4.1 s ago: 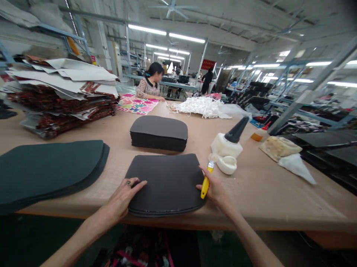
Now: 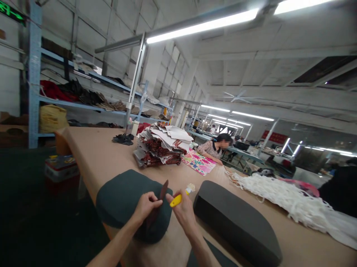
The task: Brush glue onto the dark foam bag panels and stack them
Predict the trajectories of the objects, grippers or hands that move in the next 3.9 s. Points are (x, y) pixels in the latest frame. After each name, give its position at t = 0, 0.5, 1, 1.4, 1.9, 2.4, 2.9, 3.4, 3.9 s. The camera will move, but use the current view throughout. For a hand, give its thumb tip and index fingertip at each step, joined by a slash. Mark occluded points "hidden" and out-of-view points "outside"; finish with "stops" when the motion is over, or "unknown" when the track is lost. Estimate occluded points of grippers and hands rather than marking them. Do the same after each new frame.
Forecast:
yellow-handled glue brush: (181, 197) (227, 228) outside outside outside outside outside (230, 176) (216, 172)
dark green bag panel: (155, 217) (206, 247) outside outside outside outside outside hidden hidden
left hand: (165, 201)/(159, 207) (197, 228)/(206, 204) (218, 235)/(208, 218) (218, 266)/(222, 251) outside outside/(200, 266) (213, 226)/(218, 218) (243, 240)/(238, 214) (237, 219)/(237, 218)
right hand: (169, 196)/(175, 199) (226, 230)/(218, 223) outside outside outside outside outside (227, 175)/(223, 176) (213, 171)/(213, 174)

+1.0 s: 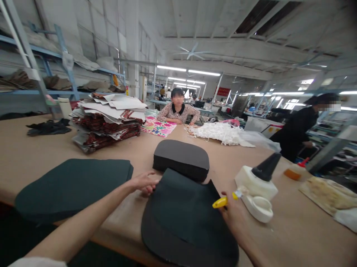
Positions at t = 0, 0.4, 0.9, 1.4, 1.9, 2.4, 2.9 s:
yellow-handled glue brush: (229, 199) (237, 218) (235, 220) (236, 223) (252, 191) (169, 133) (164, 133)
dark green bag panel: (184, 210) (195, 214) (189, 220) (187, 221) (181, 214) hidden hidden
left hand: (160, 183)/(157, 173) (159, 203)/(166, 190) (151, 215)/(155, 212) (145, 215)/(151, 209) (155, 178)/(160, 170) (183, 175)/(181, 159) (182, 163)/(183, 161)
right hand: (224, 202)/(223, 194) (229, 217)/(229, 208) (223, 218)/(226, 212) (222, 222)/(225, 215) (239, 185)/(238, 178) (165, 133)/(165, 134) (161, 133)/(162, 136)

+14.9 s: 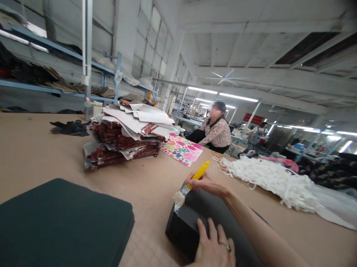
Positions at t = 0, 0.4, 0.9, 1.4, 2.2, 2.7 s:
yellow-handled glue brush: (191, 183) (224, 173) (277, 198) (323, 234) (327, 246) (243, 186)
left hand: (232, 252)/(231, 241) (236, 251)/(234, 239) outside/(238, 242) outside/(241, 243) outside/(225, 245) outside/(224, 245)
right hand: (189, 181)/(188, 183) (218, 171)/(220, 176) (265, 191)/(264, 200) (306, 219)/(314, 237) (304, 228)/(291, 226) (236, 179)/(236, 180)

